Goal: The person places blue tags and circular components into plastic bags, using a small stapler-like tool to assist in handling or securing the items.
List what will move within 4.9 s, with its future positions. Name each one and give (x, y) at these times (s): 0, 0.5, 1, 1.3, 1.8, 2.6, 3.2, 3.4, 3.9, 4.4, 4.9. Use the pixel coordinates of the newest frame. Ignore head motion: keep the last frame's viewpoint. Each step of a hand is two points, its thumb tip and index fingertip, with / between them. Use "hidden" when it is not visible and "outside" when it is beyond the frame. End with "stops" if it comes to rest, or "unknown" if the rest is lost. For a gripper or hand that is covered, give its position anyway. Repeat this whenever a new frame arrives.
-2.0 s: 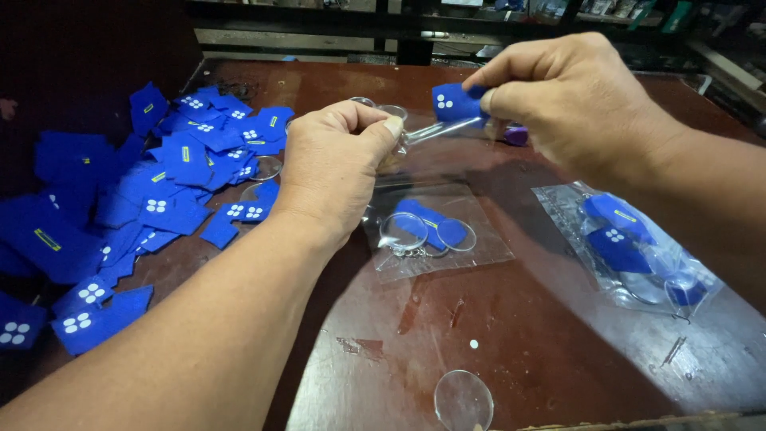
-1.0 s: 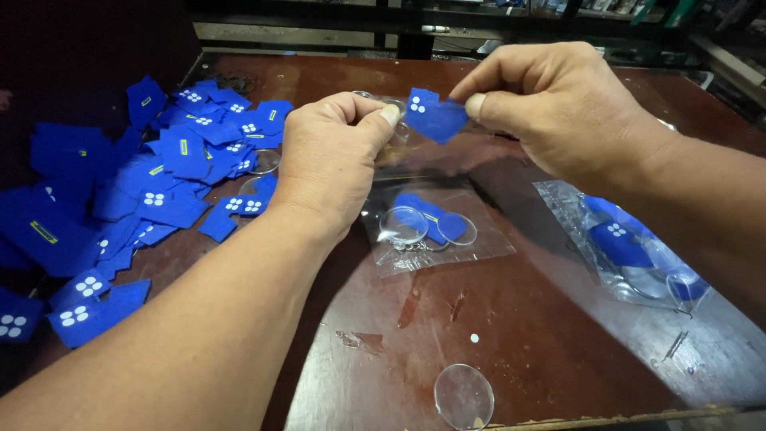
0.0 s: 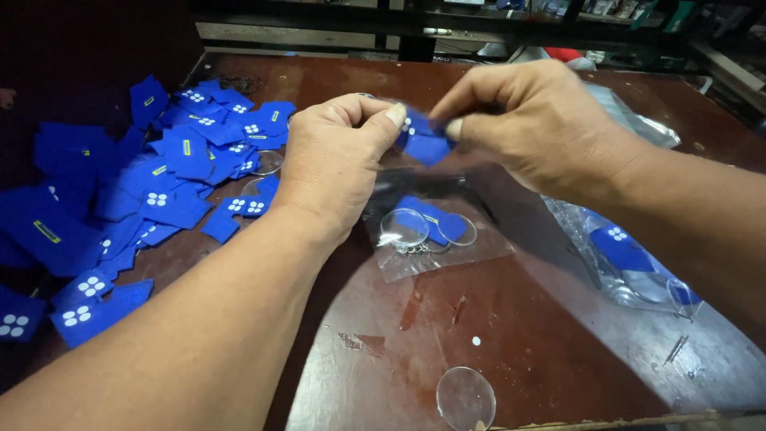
clear plastic bag with tags and key rings: (436, 204) (450, 167) (457, 157) (453, 138) (440, 155) (475, 148) (486, 183) (485, 172) (469, 150) (468, 157) (471, 163)
blue tag with four white dots: (423, 139) (443, 157) (457, 140) (433, 138) (433, 148) (467, 148) (480, 177) (476, 168) (461, 166) (449, 163) (459, 182)
left hand: (404, 112)/(410, 127) (430, 152)/(416, 129) (435, 118)/(420, 121) (421, 168)/(415, 162) (427, 147)/(406, 166) (433, 127)/(424, 145) (480, 93)/(460, 132) (486, 94)/(467, 105) (471, 65)/(448, 86) (447, 54)/(438, 74) (449, 77)/(433, 94)
right hand: (446, 134)/(426, 129) (472, 71)/(469, 49) (493, 100)/(501, 108) (466, 130)/(478, 135) (470, 164)/(472, 171) (517, 92)/(491, 101) (511, 163)/(497, 159) (531, 116)/(524, 118) (514, 140)/(481, 119) (500, 171)/(477, 162) (495, 150)/(473, 144)

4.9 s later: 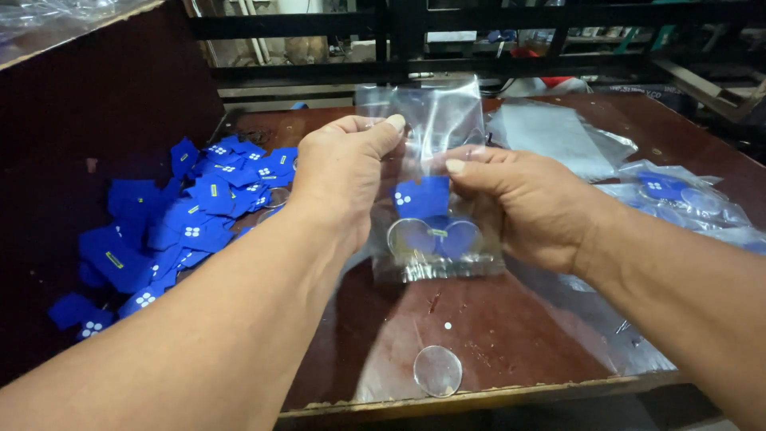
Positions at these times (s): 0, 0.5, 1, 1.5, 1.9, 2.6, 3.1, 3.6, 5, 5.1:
clear plastic bag with tags and key rings: (429, 182) (437, 198) (425, 232) (427, 233) (427, 251) (433, 255) (435, 254) (437, 260) (429, 229) (428, 229)
blue tag with four white dots: (421, 198) (430, 209) (420, 216) (418, 221) (424, 238) (431, 237) (434, 239) (434, 244) (428, 219) (429, 216)
left hand: (402, 120)/(392, 133) (409, 178)/(406, 182) (393, 194)/(393, 189) (411, 192)/(409, 184) (426, 205)/(416, 196) (428, 206)/(421, 203) (421, 206)/(420, 205) (419, 215)/(420, 212) (402, 192)/(410, 182) (402, 186)/(411, 174)
right hand: (447, 170)/(430, 167) (454, 182)/(447, 161) (440, 196)/(418, 170) (459, 185)/(444, 152) (416, 188)/(426, 187) (427, 169)/(444, 180) (426, 168)/(445, 178) (424, 177)/(436, 181) (438, 194)/(438, 185) (443, 196)/(435, 180)

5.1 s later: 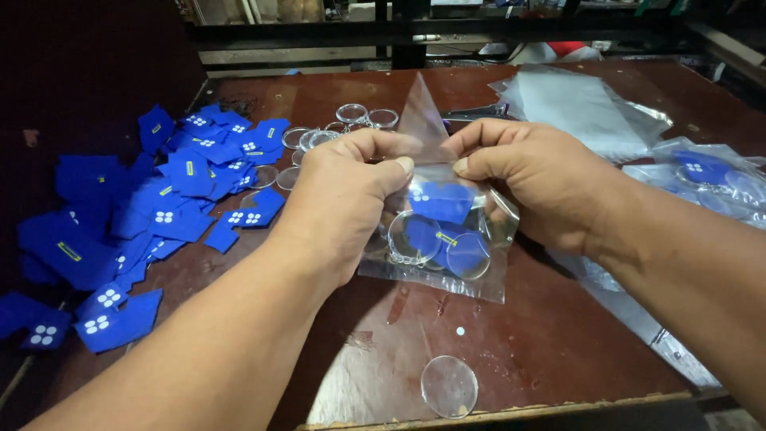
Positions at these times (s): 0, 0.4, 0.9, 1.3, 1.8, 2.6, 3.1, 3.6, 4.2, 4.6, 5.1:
clear plastic bag with tags and key rings: (438, 215) (440, 225) (433, 223) (434, 219) (454, 225) (439, 212) (441, 216) (445, 217) (450, 201) (449, 203) (448, 215)
blue tag with four white dots: (440, 201) (439, 214) (434, 205) (433, 196) (442, 201) (432, 193) (433, 200) (436, 199) (448, 179) (447, 178) (441, 194)
left hand: (410, 166)/(420, 151) (405, 182)/(431, 157) (404, 177)/(415, 153) (406, 170)/(433, 147) (409, 181)/(434, 153) (408, 165)/(416, 166) (411, 172)/(416, 172) (418, 163)/(416, 166) (424, 161)/(430, 141) (417, 165)/(437, 141) (436, 171)/(436, 159)
right hand: (456, 178)/(448, 158) (441, 178)/(437, 168) (437, 167)/(438, 156) (438, 158)/(433, 142) (435, 168)/(429, 148) (446, 165)/(442, 145) (443, 166)/(443, 148) (438, 155)/(444, 160) (445, 147)/(449, 140) (461, 156)/(451, 141) (460, 162)/(444, 153)

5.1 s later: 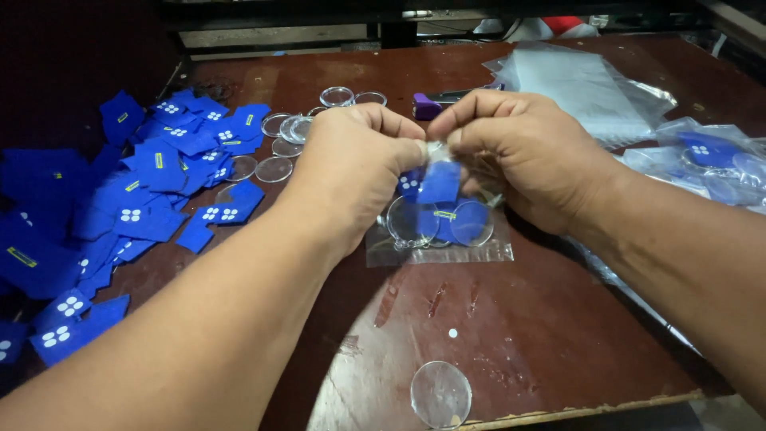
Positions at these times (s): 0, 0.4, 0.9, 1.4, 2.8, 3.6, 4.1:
purple and metal stapler: (445, 102) (445, 102) (445, 102) (445, 102) (482, 65) (459, 73) (454, 94)
left hand: (426, 159)/(425, 145) (418, 152)/(415, 150) (422, 153)/(410, 159) (424, 150)/(408, 166) (412, 148)/(407, 169) (420, 145)/(414, 165) (418, 148)/(410, 162)
right hand: (452, 148)/(434, 139) (427, 136)/(434, 141) (426, 142)/(432, 146) (427, 145)/(434, 154) (477, 21)/(457, 60) (428, 56)/(469, 62) (437, 30)/(439, 89)

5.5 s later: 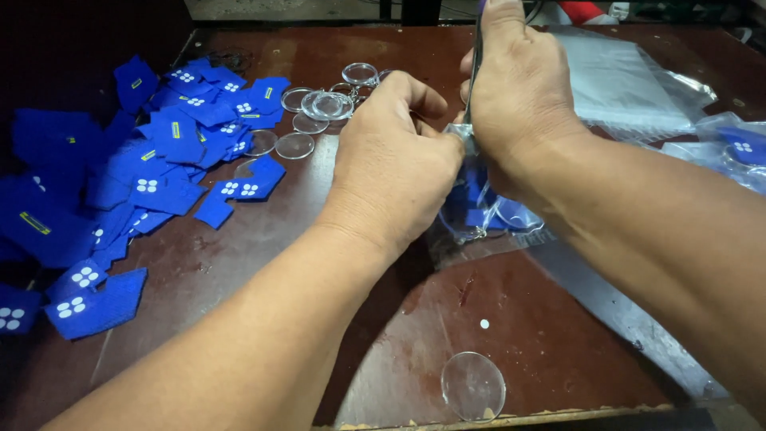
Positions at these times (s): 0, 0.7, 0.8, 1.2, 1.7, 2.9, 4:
clear plastic bag with tags and key rings: (485, 204) (496, 207) (494, 202) (467, 185) (460, 174) hidden hidden
blue tag with four white dots: (474, 186) (483, 193) (479, 189) (452, 171) (447, 160) hidden hidden
purple and metal stapler: (475, 72) (485, 74) (495, 74) (486, 104) stops
left hand: (451, 141)/(446, 123) (456, 154)/(470, 139) (450, 144)/(460, 135) (418, 137)/(432, 120) (426, 110)/(424, 98) (438, 120)/(442, 124) (447, 127)/(454, 135)
right hand: outside/(468, 67) outside/(486, 48) outside/(499, 42) (470, 110)/(465, 122) (443, 114)/(455, 121) (602, 83)/(612, 72) (607, 87)/(614, 108)

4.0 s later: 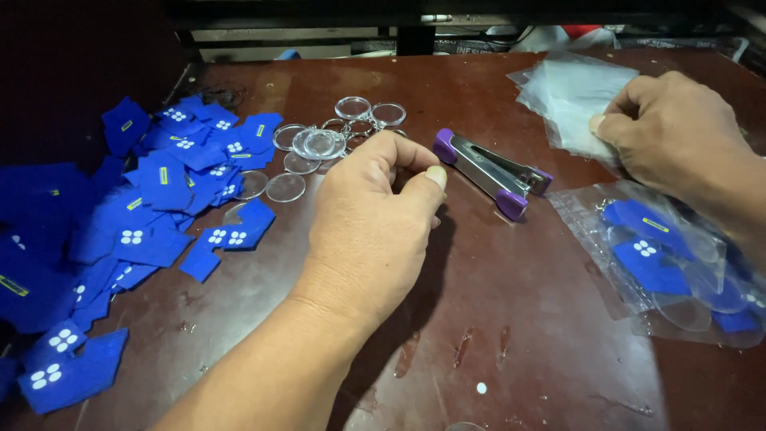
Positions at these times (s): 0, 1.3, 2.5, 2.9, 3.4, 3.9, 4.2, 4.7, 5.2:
empty clear plastic bag: (586, 102) (582, 105) (414, 129) (447, 132) (433, 211) (431, 255) (432, 266) (427, 289) (441, 290)
left hand: (434, 177)/(442, 184) (427, 171)/(433, 183) (391, 123)/(343, 96) (384, 135)/(365, 136) (363, 181)/(370, 164) (379, 171)/(382, 193) (379, 164)/(384, 194) (400, 183)/(408, 198) (405, 188)/(403, 216)
right hand: (602, 120)/(610, 141) (616, 105)/(608, 106) (482, 162)/(485, 135) (533, 147)/(536, 160) (556, 132)/(479, 194) (507, 150)/(475, 176) (508, 143)/(480, 155) (476, 183)/(476, 179) (497, 177)/(501, 185)

